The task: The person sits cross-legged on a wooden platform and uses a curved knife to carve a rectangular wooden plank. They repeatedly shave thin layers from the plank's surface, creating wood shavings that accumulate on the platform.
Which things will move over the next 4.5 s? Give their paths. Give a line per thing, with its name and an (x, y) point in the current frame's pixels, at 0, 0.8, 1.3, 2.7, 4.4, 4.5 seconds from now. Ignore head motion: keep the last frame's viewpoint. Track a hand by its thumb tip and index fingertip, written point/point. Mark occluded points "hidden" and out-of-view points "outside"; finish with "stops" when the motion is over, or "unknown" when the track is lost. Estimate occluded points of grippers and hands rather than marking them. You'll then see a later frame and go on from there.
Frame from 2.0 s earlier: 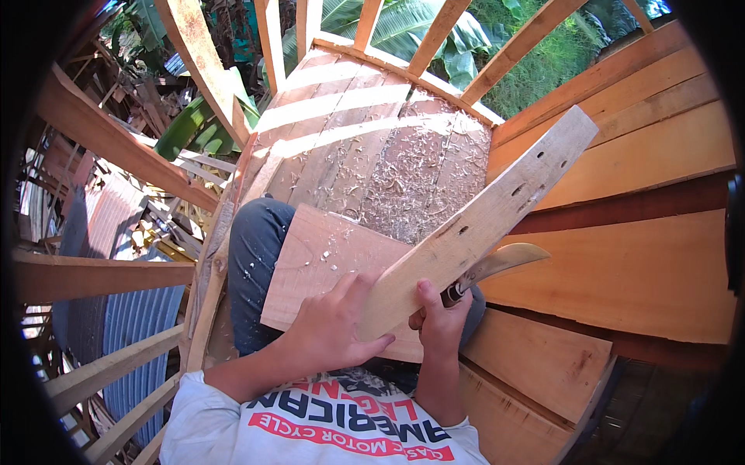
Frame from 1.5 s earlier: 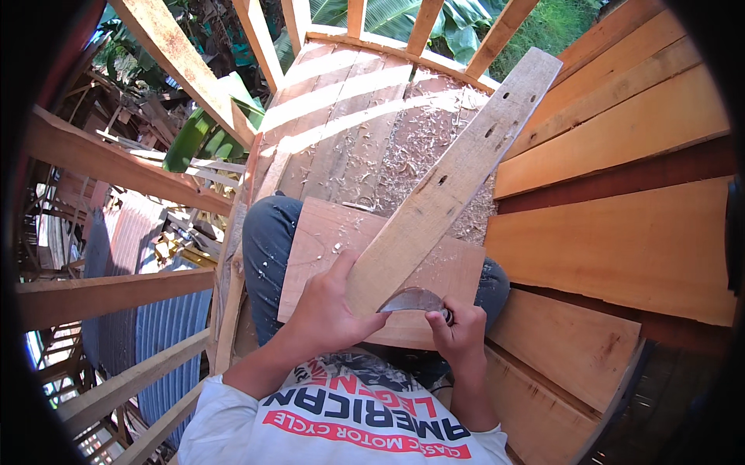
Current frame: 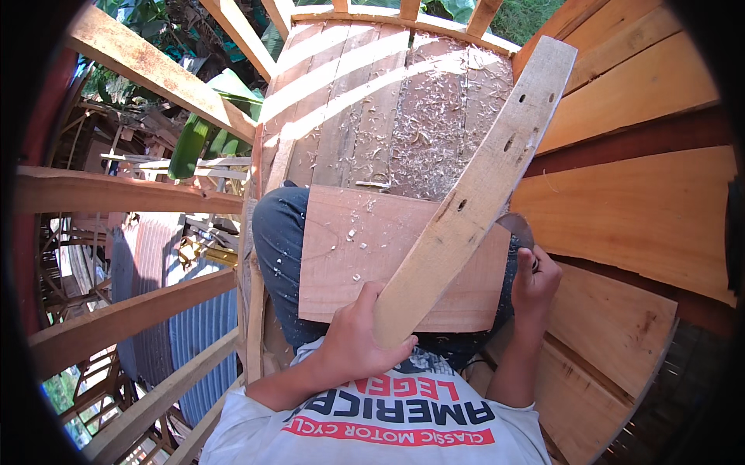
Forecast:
long pale wooden plank with holes: (480, 195) (478, 212) (463, 199) (482, 226) (469, 136) (472, 135)
curved knife: (521, 234) (496, 244) (450, 280) (503, 259) (456, 225) (450, 227)
left hand: (409, 340)/(391, 292) (405, 350)/(392, 302) (405, 350)/(391, 300) (404, 356)/(401, 304) (388, 336)/(402, 296) (391, 335)/(401, 293)
right hand: (512, 250)/(521, 270) (486, 259)/(503, 278) (458, 285)/(491, 285) (502, 268)/(512, 286) (424, 245)/(424, 244) (428, 250)/(428, 249)

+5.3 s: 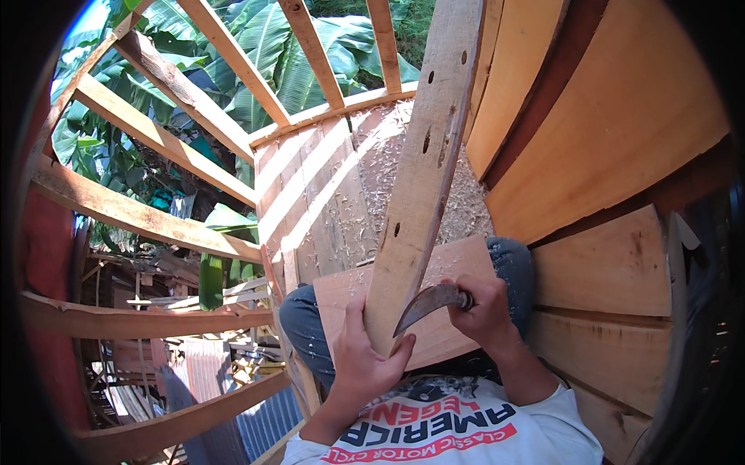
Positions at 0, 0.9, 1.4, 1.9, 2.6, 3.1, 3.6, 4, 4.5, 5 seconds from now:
long pale wooden plank with holes: (421, 186) (408, 204) (398, 223) (386, 212) (422, 238) (401, 229) (414, 244) (412, 235) (434, 251) (420, 246)
curved knife: (438, 296) (436, 257) (482, 211) (399, 308) (478, 235) (426, 300) (472, 242) (425, 303) (499, 214) (437, 307)
left hand: (411, 335)/(375, 294) (393, 333)/(352, 288) (377, 347)/(336, 306) (373, 337)/(331, 294) (392, 357)/(357, 314) (399, 353)/(360, 309) (410, 371)/(378, 326) (402, 358)/(365, 314) (407, 381)/(374, 339) (400, 362)/(365, 322)
right hand: (442, 286)/(461, 299) (468, 255)/(468, 254) (479, 233)/(497, 247) (413, 321)/(440, 314) (475, 255)/(496, 268) (430, 311)/(464, 303) (471, 258)/(492, 268) (430, 317)/(463, 311) (498, 235)/(511, 253) (443, 316)/(478, 312)

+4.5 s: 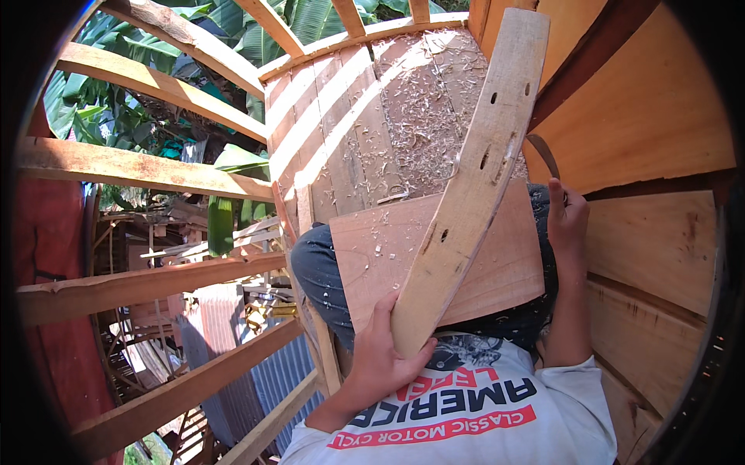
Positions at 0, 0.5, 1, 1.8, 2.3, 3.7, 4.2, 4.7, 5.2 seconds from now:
long pale wooden plank with holes: (475, 192) (459, 185) (459, 190) (454, 191) (500, 221) (514, 168) (479, 146) (484, 158) (475, 162)
curved knife: (547, 160) (471, 257) (494, 226) (465, 263) (560, 176) (560, 176) (485, 232) (536, 177) (492, 251)
left hand: (434, 341)/(400, 291) (427, 319)/(392, 271) (429, 326)/(394, 276) (442, 330)/(412, 278) (447, 363)/(433, 311) (479, 329)/(488, 308) (461, 318)/(459, 279) (453, 332)/(451, 292) (454, 324)/(450, 288)
right hand: (547, 183)/(554, 206) (479, 269)/(514, 268) (496, 239)/(536, 243) (473, 278)/(507, 270) (558, 192)/(563, 215) (516, 211)/(512, 216) (485, 243)/(514, 240) (526, 203)/(544, 219) (497, 231)/(512, 243)

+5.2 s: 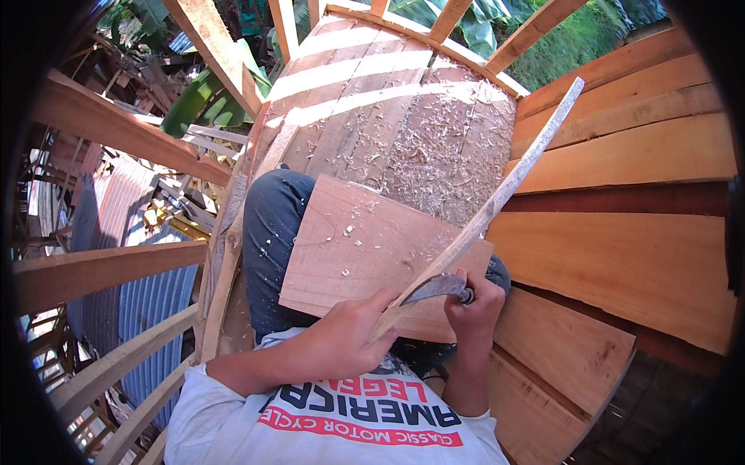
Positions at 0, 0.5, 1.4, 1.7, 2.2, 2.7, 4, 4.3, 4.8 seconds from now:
long pale wooden plank with holes: (487, 213) (485, 218) (451, 209) (441, 159) (396, 167) (370, 270) (390, 244) (392, 248) (384, 248)
curved knife: (442, 286) (455, 277) (505, 237) (466, 275) (531, 281) (550, 271) (419, 268) (447, 251) (453, 240)
left hand: (394, 334)/(401, 300) (395, 340)/(401, 301) (379, 345)/(387, 309) (433, 306)/(435, 275) (463, 312)/(454, 280) (356, 294)/(371, 240) (376, 309)/(346, 266) (375, 316)/(346, 273) (371, 316)/(338, 271)
right hand: (457, 273)/(462, 289) (475, 260)/(478, 281) (488, 241)/(488, 268) (450, 304)/(431, 291) (479, 308)/(471, 297) (518, 296)/(499, 294) (425, 279)/(455, 289) (446, 263)/(471, 278) (448, 254)/(475, 268)

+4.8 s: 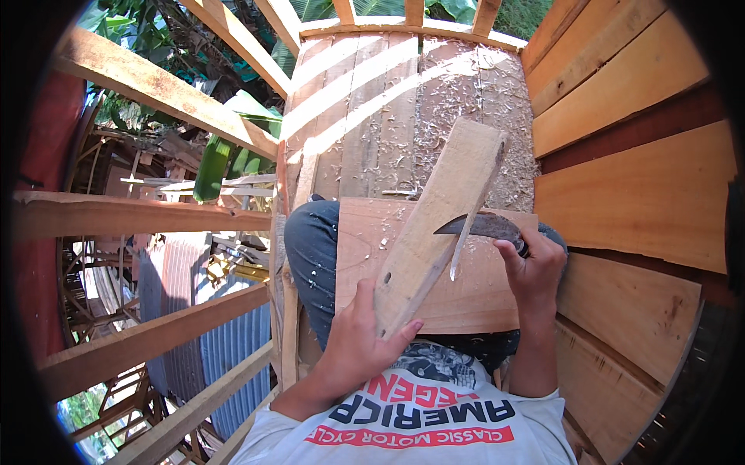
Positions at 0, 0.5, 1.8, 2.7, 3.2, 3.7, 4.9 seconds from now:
long pale wooden plank with holes: (419, 252) (417, 252) (429, 260) (420, 268) (428, 267) (421, 258) (440, 259)
curved knife: (489, 226) (480, 245) (502, 245) (483, 234) (492, 229) (509, 249) (527, 217)
left hand: (420, 323)/(381, 286) (409, 321)/(380, 272) (415, 329)/(390, 278) (406, 330)/(388, 282) (413, 331)/(391, 286) (408, 325)/(386, 283) (421, 324)/(402, 281)
right hand: (486, 242)/(520, 247) (494, 296)/(486, 295) (519, 283)/(510, 299) (493, 284)/(497, 307) (498, 276)/(497, 298) (506, 296)/(508, 314) (531, 260)/(526, 259)

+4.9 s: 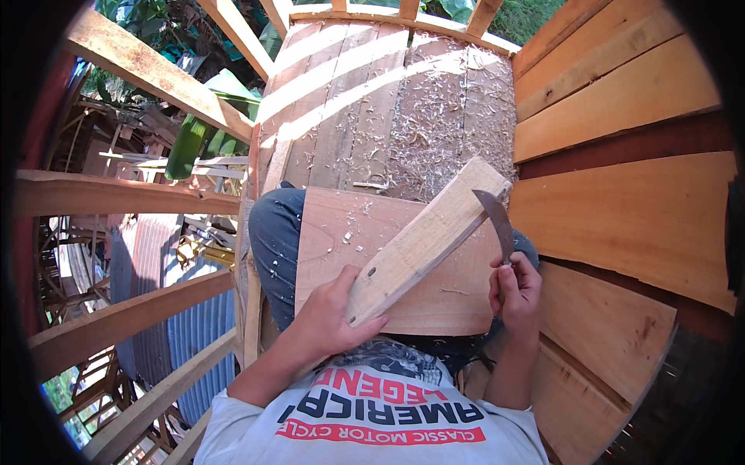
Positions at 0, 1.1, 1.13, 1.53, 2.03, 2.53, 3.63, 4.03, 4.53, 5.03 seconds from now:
long pale wooden plank with holes: (405, 258) (399, 253) (399, 254) (398, 254) (399, 257) (401, 257) (398, 253) (400, 255) (400, 264) (383, 244)
curved knife: (499, 222) (487, 228) (483, 229) (444, 259) (432, 273) (444, 266) (437, 254) (458, 225) (485, 208) (422, 251)
left hand: (381, 323)/(365, 278) (384, 313)/(365, 273) (384, 314)/(366, 273) (387, 311)/(366, 270) (390, 310)/(366, 269) (389, 311)/(366, 268) (387, 310)/(362, 271) (386, 313)/(361, 273) (382, 319)/(359, 279) (374, 302)/(343, 263)
right hand: (500, 266)/(495, 265) (488, 268)/(488, 267) (486, 267)/(487, 267) (451, 285)/(466, 288) (439, 290)/(466, 300) (445, 277)/(480, 285) (440, 268)/(475, 277) (462, 237)/(491, 250) (480, 225)/(486, 244) (426, 265)/(457, 273)

